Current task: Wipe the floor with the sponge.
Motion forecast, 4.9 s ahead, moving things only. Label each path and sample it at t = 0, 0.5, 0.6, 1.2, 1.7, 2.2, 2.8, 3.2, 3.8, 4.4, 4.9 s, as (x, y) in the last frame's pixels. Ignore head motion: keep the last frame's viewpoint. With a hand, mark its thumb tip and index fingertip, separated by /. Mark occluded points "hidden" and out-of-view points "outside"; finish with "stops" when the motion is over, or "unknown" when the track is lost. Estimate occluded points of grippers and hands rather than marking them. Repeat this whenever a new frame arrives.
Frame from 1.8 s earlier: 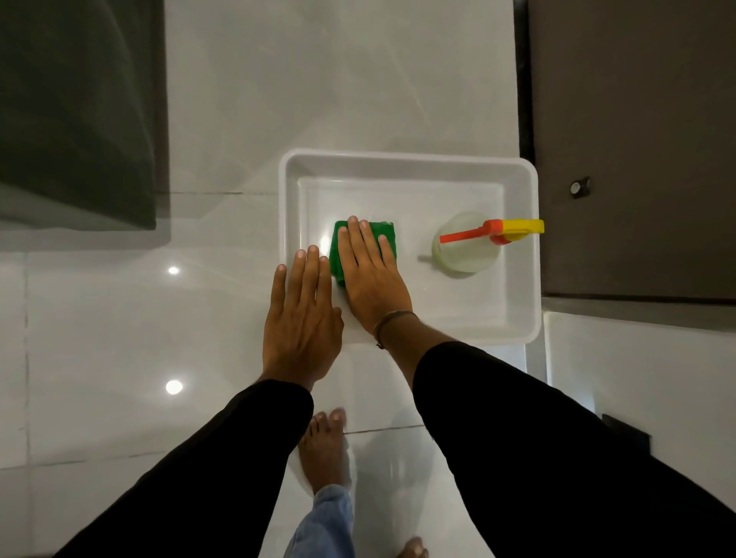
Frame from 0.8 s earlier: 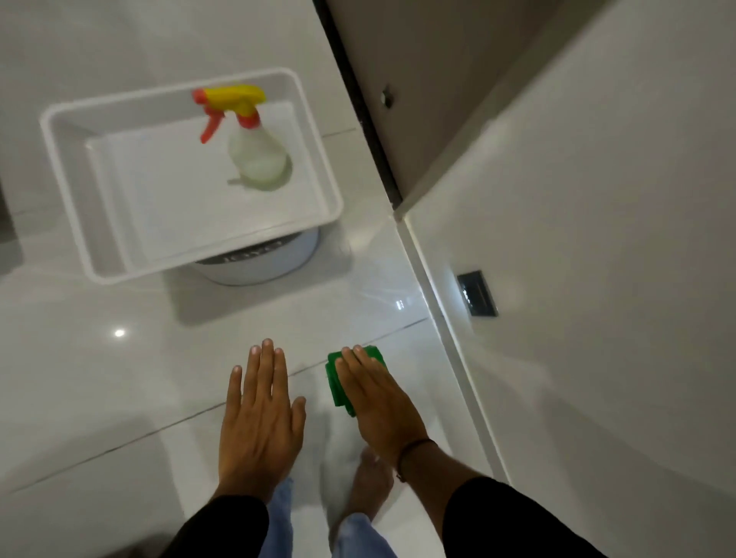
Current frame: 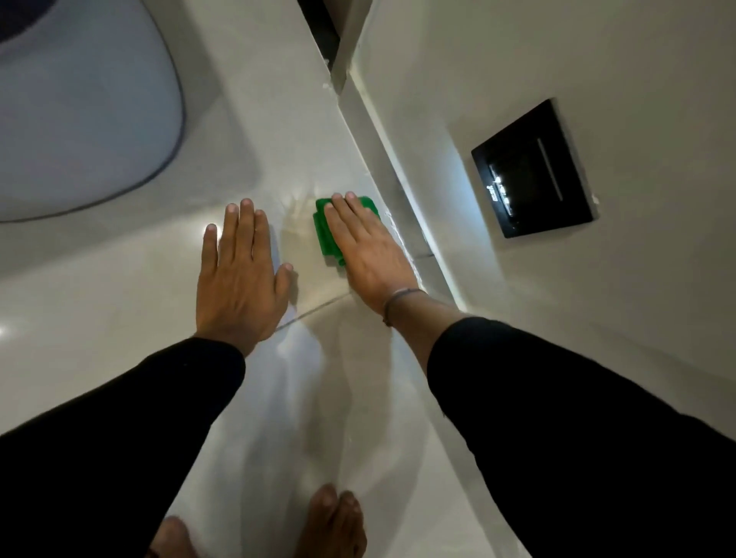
green sponge: (347, 229) (348, 209) (351, 201) (366, 220) (410, 311) (443, 386) (401, 293) (446, 392) (370, 226) (328, 138) (318, 120)
right hand: (361, 245)/(335, 203) (314, 231)/(337, 179) (316, 215)/(335, 170) (354, 239)/(350, 191) (393, 332)/(399, 290) (420, 395)/(432, 358) (381, 312)/(389, 268) (423, 396)/(433, 363) (359, 244)/(357, 191) (306, 146)/(307, 93) (296, 129)/(297, 77)

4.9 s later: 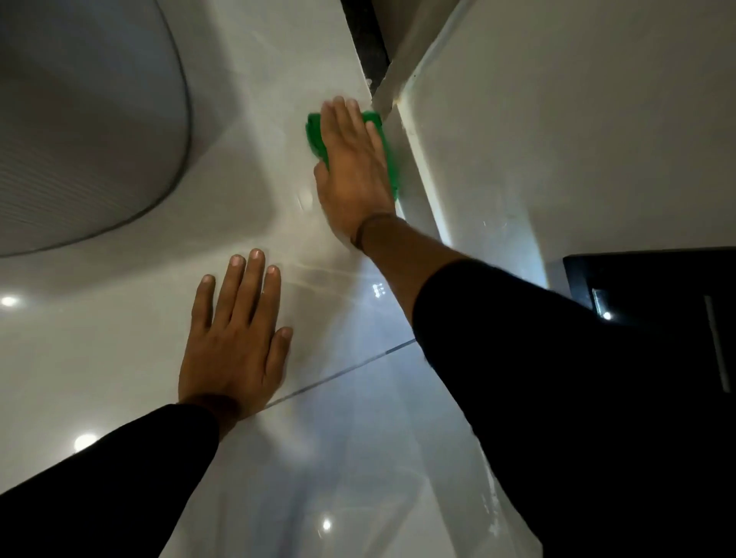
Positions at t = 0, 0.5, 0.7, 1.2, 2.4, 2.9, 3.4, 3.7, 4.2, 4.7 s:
green sponge: (352, 152) (424, 362) (410, 323) (434, 394) (430, 388) (406, 299) (411, 309) (394, 263) (430, 373) (442, 428)
left hand: (279, 323)/(261, 266) (278, 324)/(260, 267) (279, 326)/(261, 267) (278, 325)/(259, 266) (277, 325)/(259, 266) (275, 323)/(258, 266) (275, 324)/(258, 265) (276, 326)/(259, 266) (277, 326)/(261, 267) (253, 448)/(216, 360)
right hand: (324, 161)/(333, 100) (402, 380)/(408, 327) (388, 334)/(393, 284) (414, 413)/(425, 359) (400, 379)/(416, 331) (399, 323)/(397, 259) (401, 332)/(401, 271) (385, 283)/(384, 223) (416, 390)/(422, 343) (443, 459)/(440, 398)

